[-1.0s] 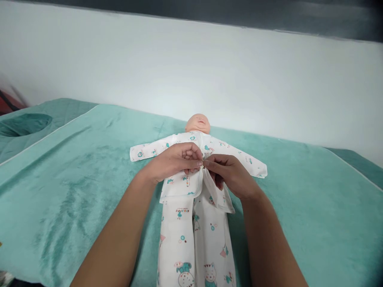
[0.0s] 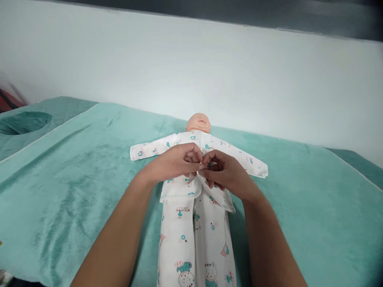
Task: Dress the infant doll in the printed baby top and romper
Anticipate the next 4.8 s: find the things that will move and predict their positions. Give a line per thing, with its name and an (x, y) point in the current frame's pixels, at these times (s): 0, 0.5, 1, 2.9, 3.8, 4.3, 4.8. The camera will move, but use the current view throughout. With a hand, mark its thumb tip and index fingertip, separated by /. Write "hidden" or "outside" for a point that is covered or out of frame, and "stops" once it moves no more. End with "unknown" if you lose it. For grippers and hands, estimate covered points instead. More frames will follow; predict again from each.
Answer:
left hand: (204, 167)/(202, 163) (195, 171)/(201, 164) (201, 165)/(203, 161) (130, 156)/(134, 144) (138, 214)/(149, 203) outside/(186, 276) outside/(176, 278)

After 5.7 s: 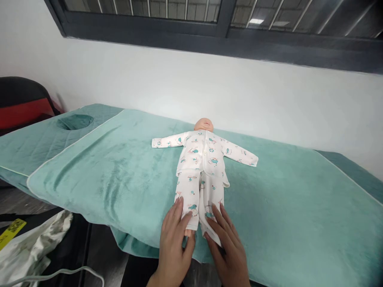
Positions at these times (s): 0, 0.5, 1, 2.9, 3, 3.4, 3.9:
infant doll in printed top and pants: (202, 164) (203, 165) (205, 154) (204, 157) stops
crumpled white baby romper: (37, 245) (37, 245) (37, 245) hidden hidden (211, 178) (289, 190)
left hand: (187, 230)/(193, 215) (182, 169)/(178, 162) (198, 153)/(192, 144) unknown
right hand: (210, 236)/(206, 219) (233, 173)/(233, 169) (222, 152)/(217, 147) unknown

